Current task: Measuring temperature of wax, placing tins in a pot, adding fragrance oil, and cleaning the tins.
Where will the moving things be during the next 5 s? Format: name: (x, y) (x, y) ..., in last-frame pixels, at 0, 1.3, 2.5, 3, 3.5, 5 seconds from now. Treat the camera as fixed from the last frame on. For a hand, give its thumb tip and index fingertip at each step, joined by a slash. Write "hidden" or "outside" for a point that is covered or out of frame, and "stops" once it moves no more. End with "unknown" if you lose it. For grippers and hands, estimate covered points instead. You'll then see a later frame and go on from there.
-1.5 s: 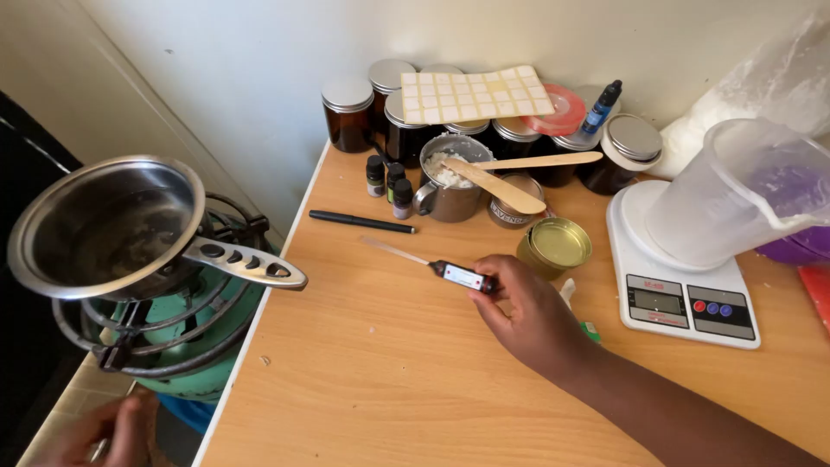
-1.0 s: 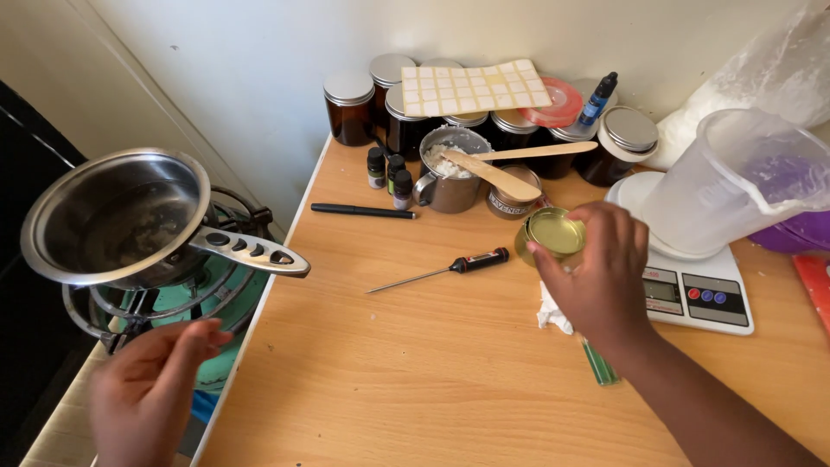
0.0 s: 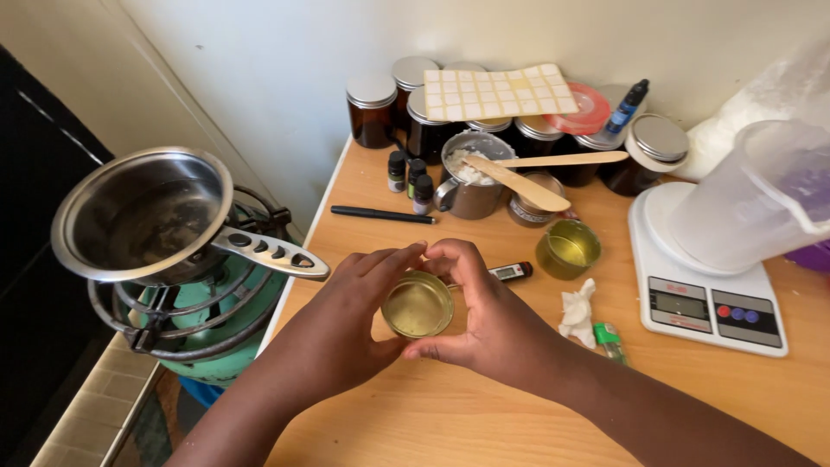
shallow gold tin lid: (418, 306) (179, 196) (169, 193) stops
round gold candle tin: (568, 249) (568, 249) (568, 249) (528, 282) (422, 285) (151, 229)
left hand: (413, 345)/(422, 249) (158, 212)/(159, 203) (292, 186)/(294, 171) (444, 302)/(456, 278) (403, 313)/(402, 308) (148, 257)/(94, 232)
right hand: (407, 356)/(428, 257) (392, 292)/(407, 222) (560, 269)/(586, 206) (522, 326)/(544, 246) (429, 340)/(445, 225) (399, 301)/(394, 261)

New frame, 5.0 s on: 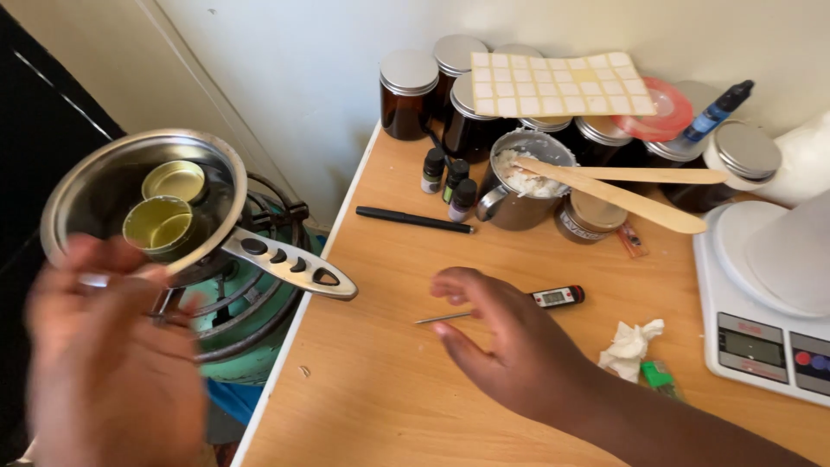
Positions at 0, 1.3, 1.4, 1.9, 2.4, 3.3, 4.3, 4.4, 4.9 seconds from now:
left hand: (152, 277)/(88, 243) (294, 230)/(294, 230) (294, 229)/(295, 232) (293, 229)/(294, 235) (293, 230)/(293, 240) (290, 230)/(293, 241) (289, 233)/(284, 246) stops
right hand: (441, 333)/(436, 284) (316, 298)/(302, 263) (315, 297)/(303, 261) (318, 297)/(303, 261) (317, 298)/(305, 260) (327, 301)/(332, 254) (330, 293)/(330, 256) stops

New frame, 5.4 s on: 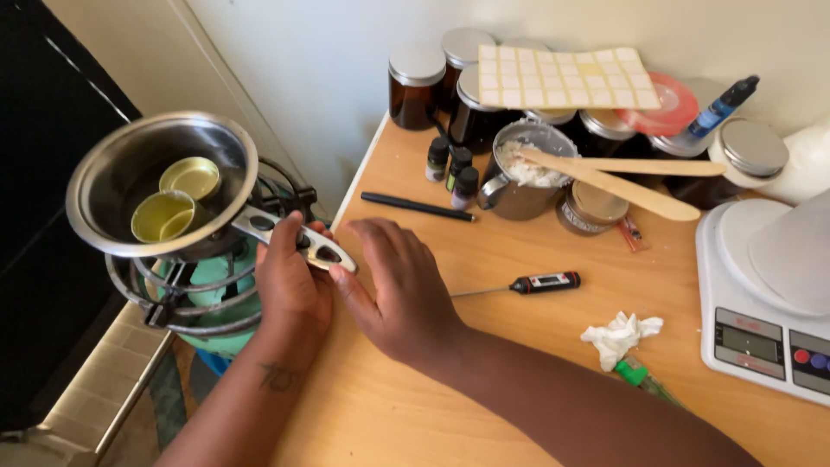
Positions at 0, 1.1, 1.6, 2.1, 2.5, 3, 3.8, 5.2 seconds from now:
digital probe thermometer: (541, 283) (497, 250) (325, 154) (292, 137) (357, 153) (336, 83) (271, 140) (267, 148)
shallow gold tin lid: (191, 178) (191, 178) (191, 178) (191, 178) (191, 178) (191, 178) (191, 178) (210, 164)
green lighter: (642, 379) (642, 379) (619, 317) (622, 365) (644, 360) (670, 354) (664, 367) (664, 367)
crumpled white tissue: (620, 337) (620, 337) (615, 302) stops
right hand: (337, 269)/(345, 225) (498, 267)/(501, 255) (330, 147)/(318, 143) (293, 132)/(304, 125) (353, 152)/(359, 126) (361, 77)/(367, 69) (277, 152)/(284, 129) (276, 158)/(275, 130)

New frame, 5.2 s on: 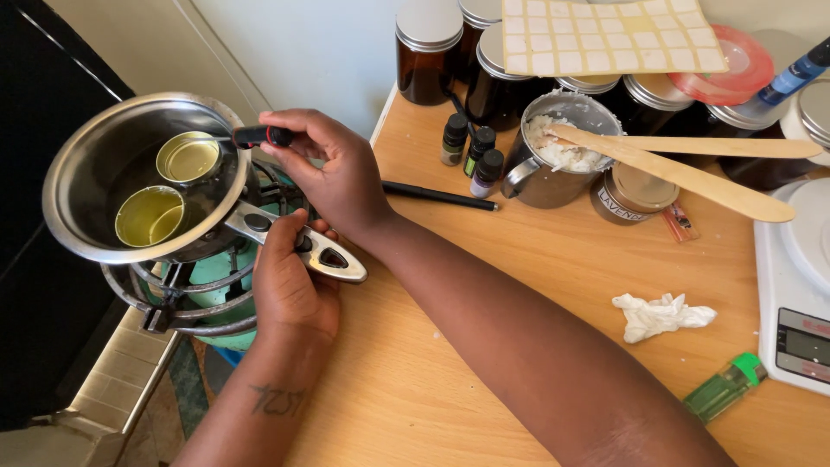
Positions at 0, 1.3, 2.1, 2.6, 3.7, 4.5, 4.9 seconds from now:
digital probe thermometer: (253, 136) (230, 163) (232, 164) (233, 166) (231, 167) (255, 142) (256, 141)
shallow gold tin lid: (188, 157) (194, 158) (194, 158) (194, 158) (194, 158) (194, 161) (204, 177)
round gold candle tin: (150, 217) (141, 211) (150, 196) (171, 201) (152, 197) (118, 197) (118, 197)
right hand: (266, 145)/(262, 113) (238, 170)/(233, 138) (241, 172)/(232, 139) (235, 174)/(227, 133) (244, 172)/(231, 136) (266, 145)/(258, 91) (267, 148)/(259, 92)

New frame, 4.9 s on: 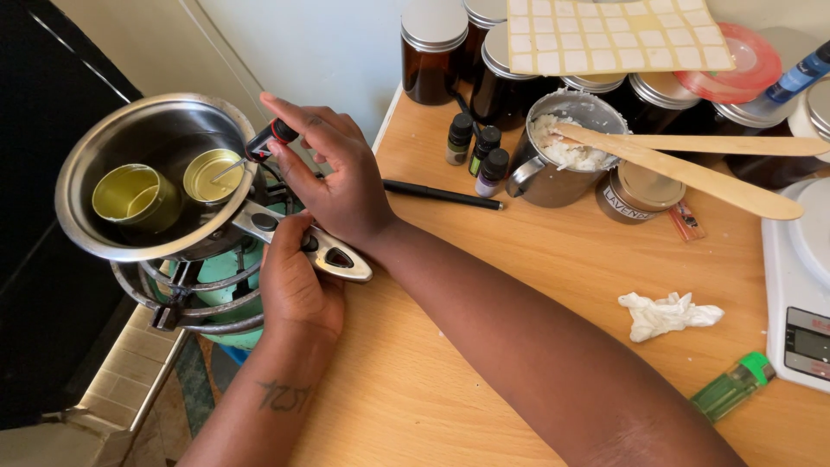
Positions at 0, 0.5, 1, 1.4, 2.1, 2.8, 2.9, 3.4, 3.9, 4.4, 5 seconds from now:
digital probe thermometer: (265, 140) (265, 139) (265, 139) (265, 137) (232, 166) (234, 166) (235, 166) (238, 157) (240, 155) (252, 145) (268, 145)
round gold candle tin: (132, 196) (132, 196) (132, 196) (132, 196) (124, 193) (126, 181) (128, 178) (134, 169) (138, 163) (150, 154) (183, 143)
right hand: (275, 147)/(268, 92) (273, 147)/(262, 94) (274, 147)/(264, 93) (274, 146)/(265, 92) (247, 171)/(240, 128) (253, 174)/(243, 133) (252, 173)/(242, 132) (252, 164)/(245, 125) (257, 163)/(248, 124) (267, 151)/(261, 112) (274, 147)/(272, 110)

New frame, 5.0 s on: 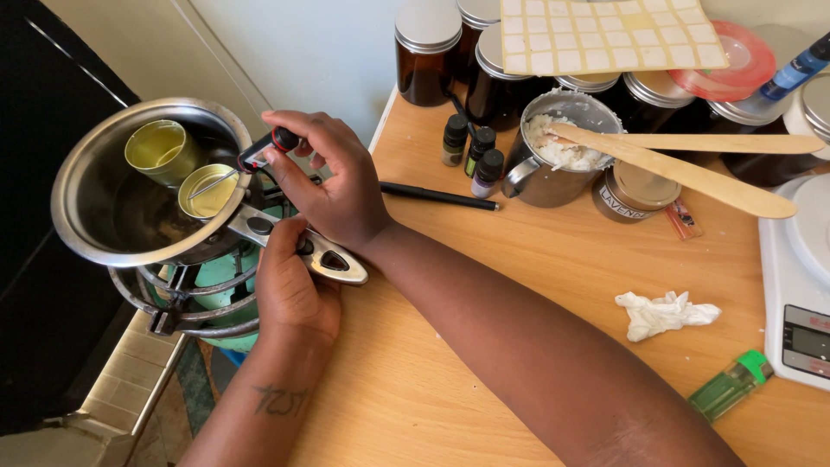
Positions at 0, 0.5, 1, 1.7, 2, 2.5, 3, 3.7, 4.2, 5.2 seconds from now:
digital probe thermometer: (262, 149) (250, 160) (249, 154) (258, 134) (257, 139) (257, 145) (257, 149) hidden hidden (238, 164)
shallow gold tin lid: (210, 191) (200, 201) (174, 214) (143, 216) stops
round gold candle tin: (162, 152) (162, 152) (162, 152) (197, 152) (202, 155) (206, 160) (208, 159) (209, 163) (198, 168) (202, 164)
left hand: (302, 220)/(294, 229) (304, 218)/(296, 227) (303, 221)/(294, 229) (302, 218)/(294, 226) (303, 217)/(296, 224) (302, 219)/(294, 225) (302, 219)/(293, 227) (285, 212)/(301, 214) stops
right hand: (268, 152)/(265, 115) (260, 163)/(250, 126) (260, 157)/(255, 118) (269, 143)/(263, 97) (263, 147)/(251, 102) (263, 150)/(248, 109) (261, 155)/(238, 115) (271, 164)/(213, 131) (263, 168)/(202, 137) (246, 172)/(213, 136)

